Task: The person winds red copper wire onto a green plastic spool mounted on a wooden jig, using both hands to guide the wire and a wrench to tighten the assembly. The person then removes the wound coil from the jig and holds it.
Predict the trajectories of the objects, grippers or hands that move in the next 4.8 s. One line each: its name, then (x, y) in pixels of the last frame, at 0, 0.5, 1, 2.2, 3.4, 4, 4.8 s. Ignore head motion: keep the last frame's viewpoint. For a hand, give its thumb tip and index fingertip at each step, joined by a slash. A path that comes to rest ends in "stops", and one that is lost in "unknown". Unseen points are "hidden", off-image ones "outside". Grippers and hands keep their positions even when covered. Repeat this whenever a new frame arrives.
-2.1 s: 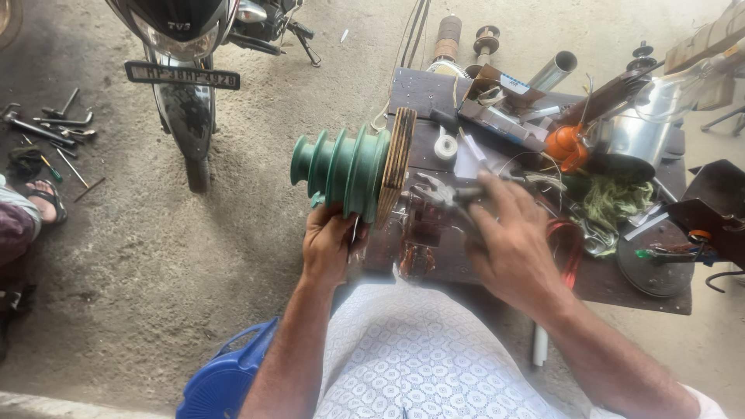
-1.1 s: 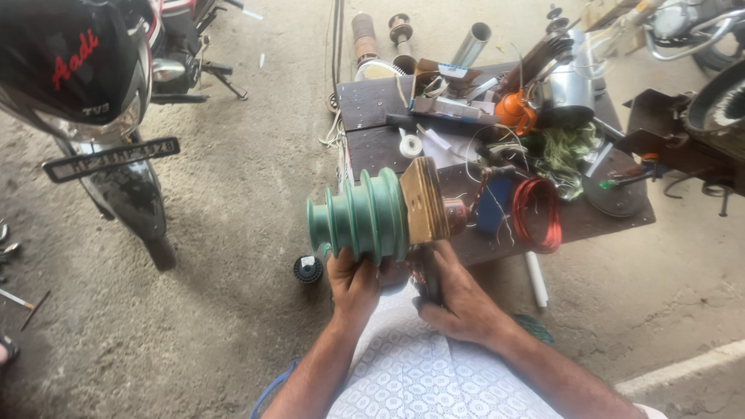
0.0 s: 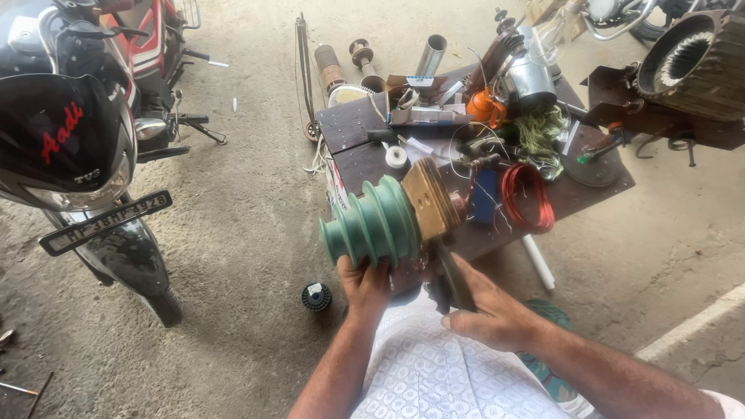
dark-handled pliers: (447, 279) (461, 267) (450, 272) (468, 271) (467, 265) (469, 246) (477, 226)
small silver wrench: hidden hidden hidden hidden hidden (362, 299) (502, 235)
left hand: (383, 250)/(387, 249) (376, 252)/(374, 245) (376, 259)/(376, 246) (382, 248)/(385, 249) (375, 253)/(368, 242) (374, 286)/(382, 282) (505, 234)/(506, 227)
right hand: (451, 324)/(428, 256) (467, 316)/(441, 288) (455, 317)/(423, 256) (475, 324)/(459, 295) (480, 317)/(447, 294) (467, 265)/(470, 268) (488, 266)/(479, 270)

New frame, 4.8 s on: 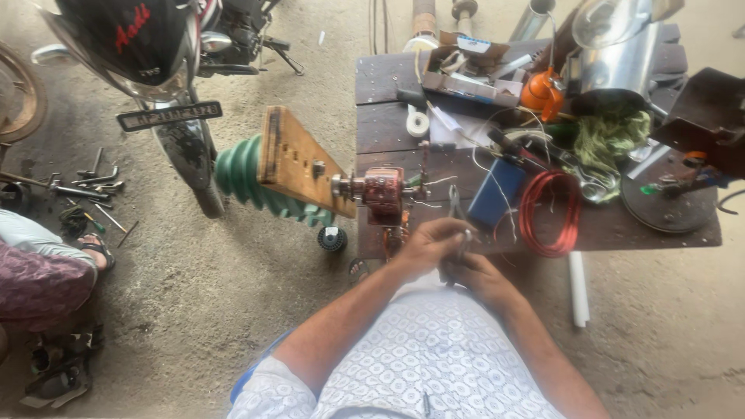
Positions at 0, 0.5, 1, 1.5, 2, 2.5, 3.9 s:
small silver wrench: (466, 237) (455, 212) (440, 194) (440, 194) (440, 194) (440, 194) hidden
coil of red copper wire: (549, 213) (549, 213) (536, 208) (550, 208) (547, 208) (529, 224) (77, 331)
left hand: (466, 237)/(477, 231) (402, 282)/(404, 261) (343, 305)/(341, 295) (343, 303)/(341, 291) (306, 314)/(306, 304) (313, 329)/(308, 317) (139, 338)/(143, 319)
right hand: (445, 266)/(439, 266) (462, 229)/(469, 221) (552, 202)/(568, 205) (575, 201)/(589, 200) (557, 193)/(579, 200) (539, 201)/(566, 208) (174, 324)/(159, 301)

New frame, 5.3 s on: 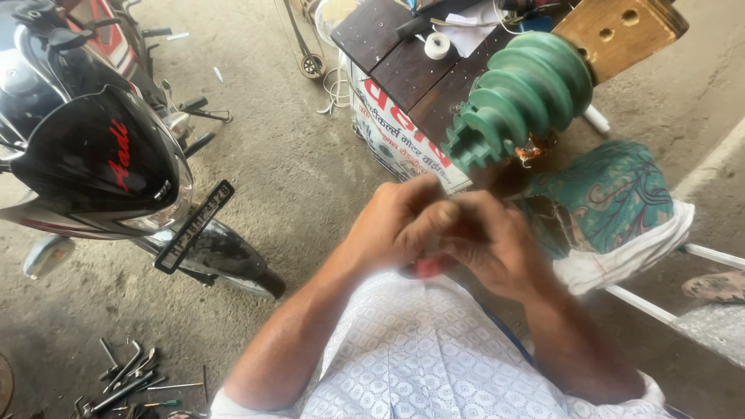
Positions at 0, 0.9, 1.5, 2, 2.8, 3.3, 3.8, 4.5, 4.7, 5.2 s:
coil of red copper wire: (430, 263) (436, 208) (367, 193) (367, 217) (425, 250) (427, 255) (414, 247) (649, 202) outside (682, 38)
left hand: (462, 211)/(442, 211) (420, 200)/(446, 145) (370, 185)/(403, 136) (338, 237)/(347, 238) (430, 224)/(447, 213) (449, 245)/(444, 213) (412, 196)/(439, 200) outside outside (608, 72)/outside
right hand: (449, 232)/(440, 210) (473, 224)/(466, 198) (375, 219)/(389, 194) (392, 240)/(385, 216) (464, 271)/(457, 245) (459, 275)/(458, 249) (451, 266)/(457, 244) (706, 230)/(733, 218) outside (659, 38)/(715, 44)

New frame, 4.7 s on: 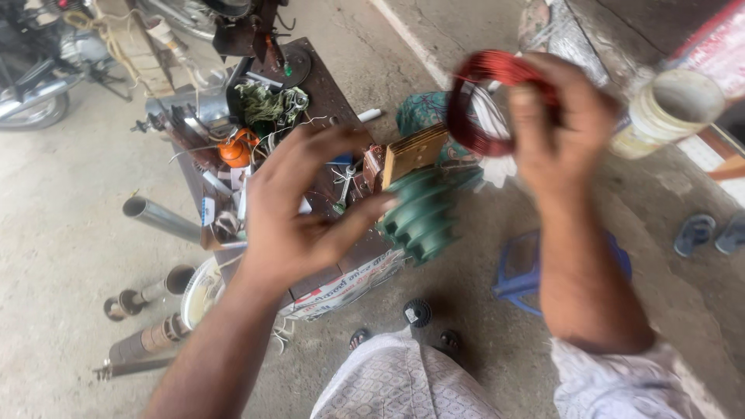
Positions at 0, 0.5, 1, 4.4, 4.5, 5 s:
coil of red copper wire: (498, 102) (440, 126) (427, 137) hidden (432, 176) (428, 178)
left hand: (386, 202)/(355, 146) (444, 171)/(478, 80) (452, 150)/(438, 134) unknown
right hand: (521, 91)/(528, 67) (435, 139)/(451, 109) (434, 170)/(442, 155) (462, 195)/(471, 209) (456, 207)/(456, 213) (325, 270)/(324, 279)

